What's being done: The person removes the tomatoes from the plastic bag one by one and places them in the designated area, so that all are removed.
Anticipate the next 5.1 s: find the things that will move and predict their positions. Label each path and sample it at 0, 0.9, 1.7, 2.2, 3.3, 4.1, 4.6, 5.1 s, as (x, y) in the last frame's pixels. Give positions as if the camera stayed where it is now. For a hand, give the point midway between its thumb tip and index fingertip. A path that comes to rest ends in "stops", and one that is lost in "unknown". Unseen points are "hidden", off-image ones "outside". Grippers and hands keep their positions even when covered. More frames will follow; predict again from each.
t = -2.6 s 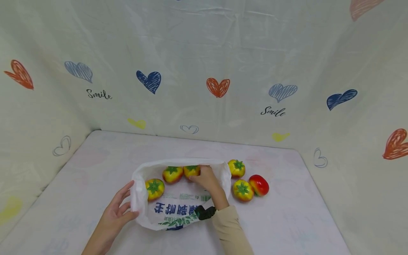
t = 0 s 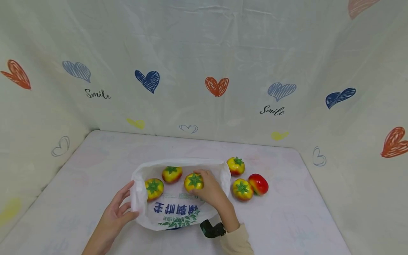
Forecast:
yellow-red tomato: (194, 183) (209, 185) (228, 188) (239, 191) (259, 199) (259, 202) (262, 203) (263, 197)
right hand: (190, 183) (203, 184) (224, 186) (235, 190) (258, 197) (259, 201) (262, 202) (263, 196)

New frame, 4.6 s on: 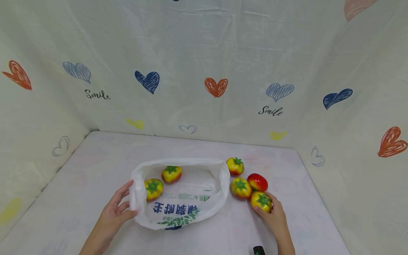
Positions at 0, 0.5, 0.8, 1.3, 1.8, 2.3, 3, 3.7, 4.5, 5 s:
yellow-red tomato: (261, 203) (262, 197) (263, 193) (263, 187) (261, 186) stops
yellow-red tomato: (258, 183) (257, 178) (257, 174) (260, 170) (258, 164) stops
right hand: (261, 202) (262, 196) (263, 192) (263, 187) (261, 185) (262, 183) (251, 181) (217, 179) (181, 175) (171, 170)

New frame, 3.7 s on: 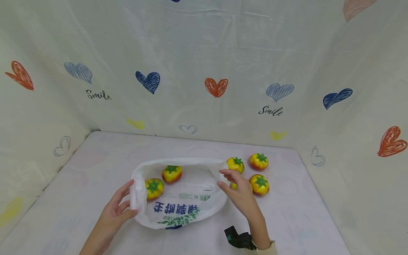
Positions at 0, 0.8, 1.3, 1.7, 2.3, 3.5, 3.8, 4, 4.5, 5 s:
yellow-red tomato: (172, 174) (172, 174) (172, 174) (169, 173) (167, 174) (176, 182) (178, 186) (180, 188) (183, 191) (194, 194)
right hand: (217, 179) (181, 175) (172, 169) (166, 170) (160, 172) (170, 183) (173, 187) (175, 190) (178, 193) (191, 195)

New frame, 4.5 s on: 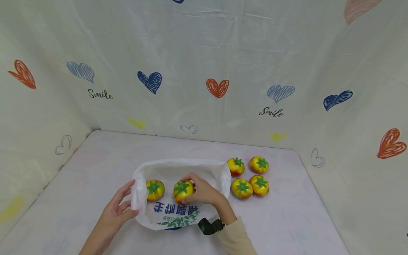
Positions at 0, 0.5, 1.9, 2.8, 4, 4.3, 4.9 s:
yellow-red tomato: (184, 191) (195, 194) (244, 201) (259, 203) (260, 200) stops
right hand: (179, 193) (191, 195) (244, 200) (260, 203) (262, 199) (266, 194) (248, 194)

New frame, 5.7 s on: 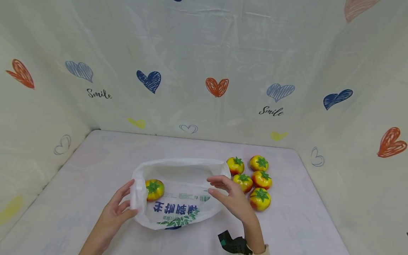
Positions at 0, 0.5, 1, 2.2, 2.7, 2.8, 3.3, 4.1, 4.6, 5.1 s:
yellow-red tomato: (154, 190) (154, 190) (154, 190) (154, 189) (153, 189) (153, 189) (154, 189) (163, 187) (170, 190) (182, 189)
right hand: (207, 187) (180, 187) (164, 189) (146, 191) (148, 191) (148, 192) (150, 191) (159, 189) (166, 190) (179, 188)

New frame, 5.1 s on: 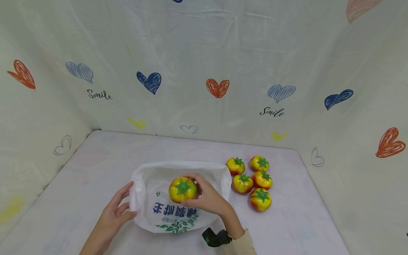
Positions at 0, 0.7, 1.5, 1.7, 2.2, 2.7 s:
yellow-red tomato: (183, 191) (208, 194) (236, 198) (240, 199) (240, 202) (242, 206)
right hand: (180, 190) (207, 193) (236, 198) (240, 198) (240, 201) (243, 206)

